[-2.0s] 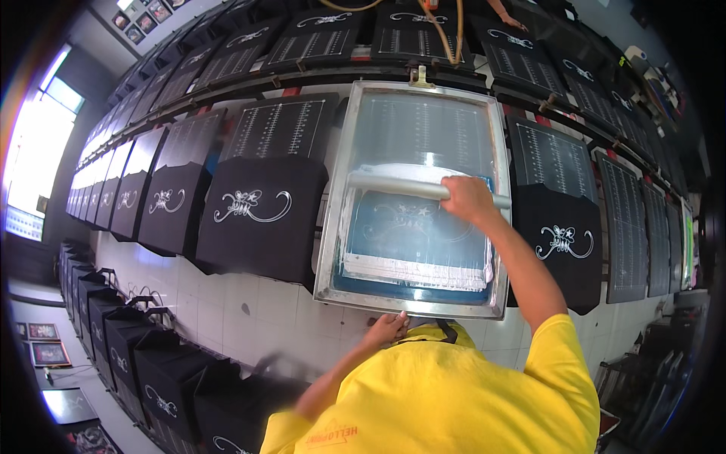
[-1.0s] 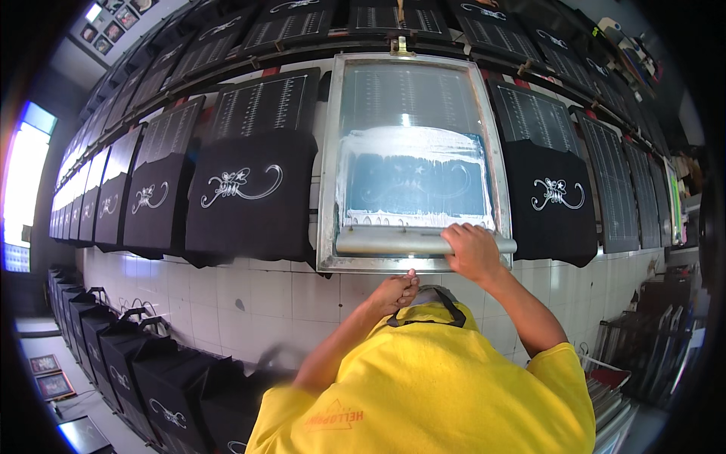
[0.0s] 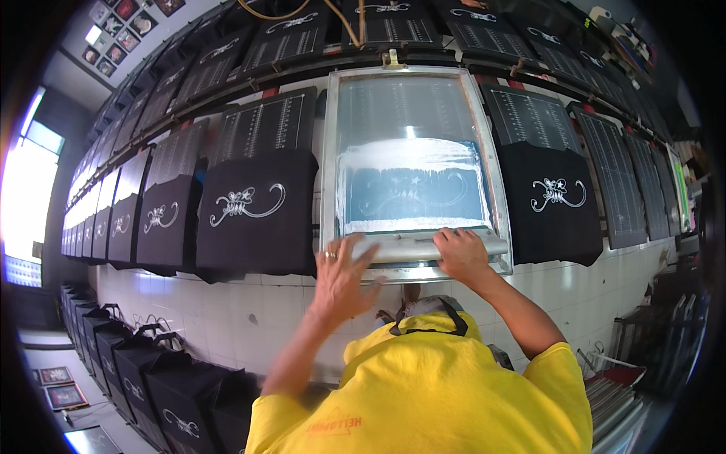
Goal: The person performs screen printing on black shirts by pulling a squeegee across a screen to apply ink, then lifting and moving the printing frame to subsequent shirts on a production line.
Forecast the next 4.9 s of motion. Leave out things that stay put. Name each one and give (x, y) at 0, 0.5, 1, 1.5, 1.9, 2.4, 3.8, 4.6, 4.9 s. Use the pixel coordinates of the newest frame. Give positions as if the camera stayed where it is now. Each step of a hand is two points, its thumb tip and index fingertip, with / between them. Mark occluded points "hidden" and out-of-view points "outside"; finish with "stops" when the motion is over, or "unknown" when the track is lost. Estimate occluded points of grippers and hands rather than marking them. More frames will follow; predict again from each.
aluminum screen printing frame: (411, 168) (411, 168) (411, 168) (411, 168) (411, 168) (411, 168) (406, 168) (373, 171) (302, 184)
metal-handled squeegee: (420, 247) (420, 248) (419, 255) (412, 210) (407, 167) (416, 207) (246, 270) stops
left hand: (374, 275)/(372, 248) (354, 265)/(361, 248) (352, 264)/(357, 247) (347, 208)/(353, 193) (342, 173)/(348, 167) (344, 216)/(352, 203) (316, 241)/(315, 239) (280, 251)/(281, 249) (225, 259)/(229, 258)
right hand: (445, 256)/(441, 241) (480, 256)/(477, 243) (481, 258)/(479, 249) (474, 205)/(472, 196) (471, 164)/(469, 160) (484, 210)/(483, 203) (506, 221)/(502, 225) (492, 237)/(488, 250) (421, 246)/(418, 261)

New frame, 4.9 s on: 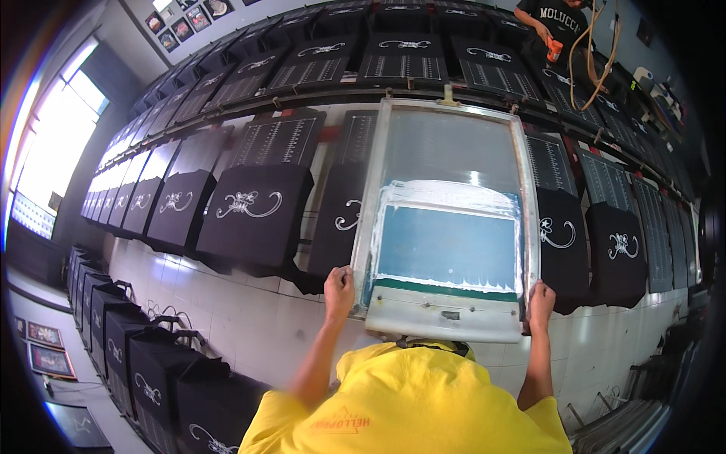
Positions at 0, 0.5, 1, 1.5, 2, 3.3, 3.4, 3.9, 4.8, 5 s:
aluminum screen printing frame: (449, 208) (395, 201) stops
metal-handled squeegee: (446, 316) (446, 316) (446, 316) (446, 316) (446, 316) (381, 289) (389, 288) (406, 265) (407, 277) (405, 278)
left hand: (349, 269)/(349, 268) (300, 253)/(301, 253) (300, 241)/(301, 242) (299, 244)/(300, 245) (298, 244)/(299, 244) (324, 299)/(324, 306) (358, 317)/(361, 322) (374, 293)/(374, 304) stops
right hand: (539, 281)/(533, 294) (490, 263)/(484, 277) (486, 254)/(482, 268) (486, 255)/(483, 266) (479, 252)/(474, 261) (409, 297)/(411, 272) (409, 308)/(402, 282) (408, 273)/(407, 262) (410, 282)/(406, 269) (408, 283)/(406, 273)

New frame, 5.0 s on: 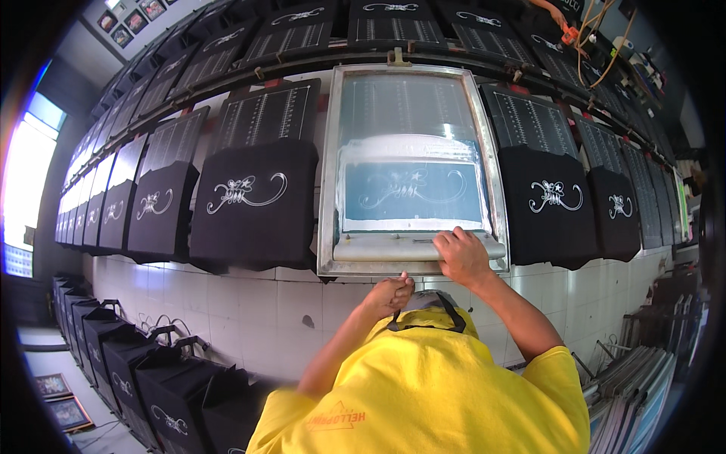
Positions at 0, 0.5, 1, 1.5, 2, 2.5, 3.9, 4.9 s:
aluminum screen printing frame: (410, 165) (411, 164) (411, 164) (411, 164) (411, 164) (411, 164) (406, 166) (357, 170)
metal-handled squeegee: (416, 246) (415, 244) (419, 248) (414, 226) (411, 165) (421, 173) (231, 255) (231, 255)
left hand: (405, 271)/(410, 284) (349, 255)/(357, 237) (347, 258)/(354, 242) (344, 232)/(353, 218) (347, 166)/(351, 160) (347, 176)/(354, 168) (317, 235)/(317, 232) (251, 238)/(253, 239)
right hand: (445, 257)/(443, 247) (449, 254)/(438, 228) (483, 259)/(480, 245) (479, 232)/(476, 224) (476, 168)/(474, 167) (491, 180)/(490, 177) (503, 223)/(501, 222) (461, 241)/(462, 237)

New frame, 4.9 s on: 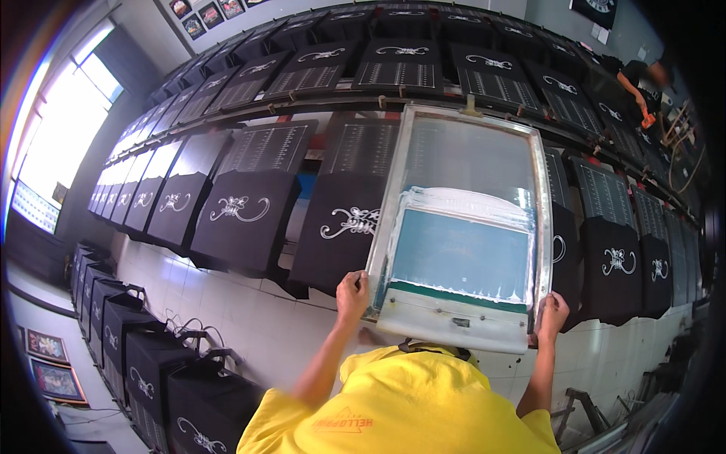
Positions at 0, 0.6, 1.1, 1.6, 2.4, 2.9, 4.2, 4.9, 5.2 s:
aluminum screen printing frame: (465, 221) (387, 211) (385, 202) (386, 204) (374, 202) (375, 202) (379, 205) stops
metal-handled squeegee: (455, 321) (455, 321) (455, 321) (455, 321) (455, 321) (455, 321) (359, 266) (376, 205) (383, 205)
left hand: (365, 274)/(363, 274) (285, 259)/(285, 260) (287, 248)/(287, 248) (287, 250)/(288, 250) (275, 258)/(274, 255) (291, 295)/(291, 292) (349, 298)/(349, 310) stops
right hand: (548, 296)/(548, 293) (474, 279)/(475, 276) (471, 265)/(472, 262) (471, 268)/(471, 266) (455, 261)/(458, 257) (460, 266)/(463, 256) (384, 275)/(379, 264) (395, 214)/(396, 204) (401, 210)/(403, 202)

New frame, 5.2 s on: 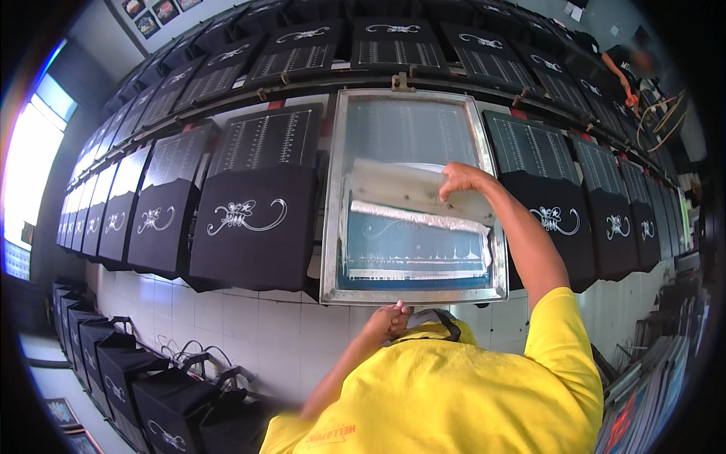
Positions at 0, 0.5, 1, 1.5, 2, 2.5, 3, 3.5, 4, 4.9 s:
metal-handled squeegee: (422, 194) (419, 268) (418, 267) (420, 275) (421, 275) (422, 279) (417, 215) (414, 179) (421, 268) (197, 289)
left hand: (400, 300)/(403, 312) (399, 300)/(401, 312) (398, 297)/(399, 310) (398, 307)/(399, 312) (352, 283)/(360, 265) (348, 286)/(359, 267) (350, 225)/(358, 213) (344, 183)/(352, 175) (346, 272)/(357, 258) (317, 258)/(316, 261)
right hand: (445, 199)/(441, 189) (447, 279)/(442, 266) (442, 273)/(439, 265) (444, 280)/(440, 272) (478, 278)/(474, 266) (482, 285)/(479, 276) (476, 230)/(475, 225) (476, 185)/(472, 182) (482, 271)/(480, 263) (500, 252)/(503, 248)

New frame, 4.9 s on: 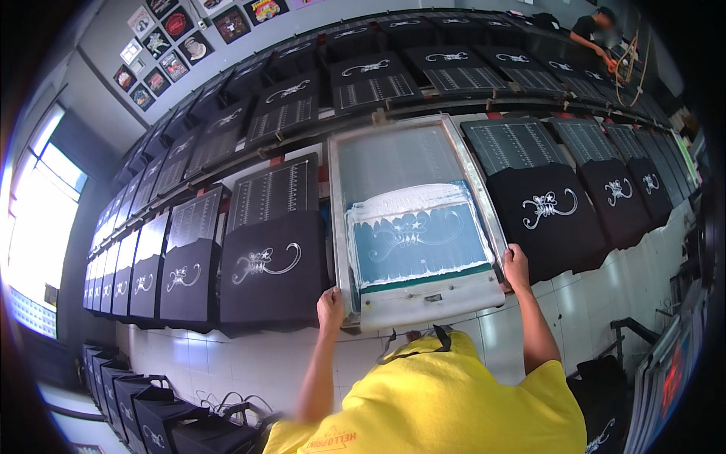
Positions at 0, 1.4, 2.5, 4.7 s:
aluminum screen printing frame: (408, 216) (286, 247) (275, 239) (259, 248)
metal-handled squeegee: (430, 301) (430, 301) (430, 301) (289, 308)
left hand: (337, 289)/(337, 293) (233, 310)/(237, 312) (226, 298)/(230, 300) (267, 336)/(281, 342)
right hand: (506, 250)/(508, 245) (385, 284)/(388, 295) (365, 273)/(369, 283) (298, 321)/(289, 303)

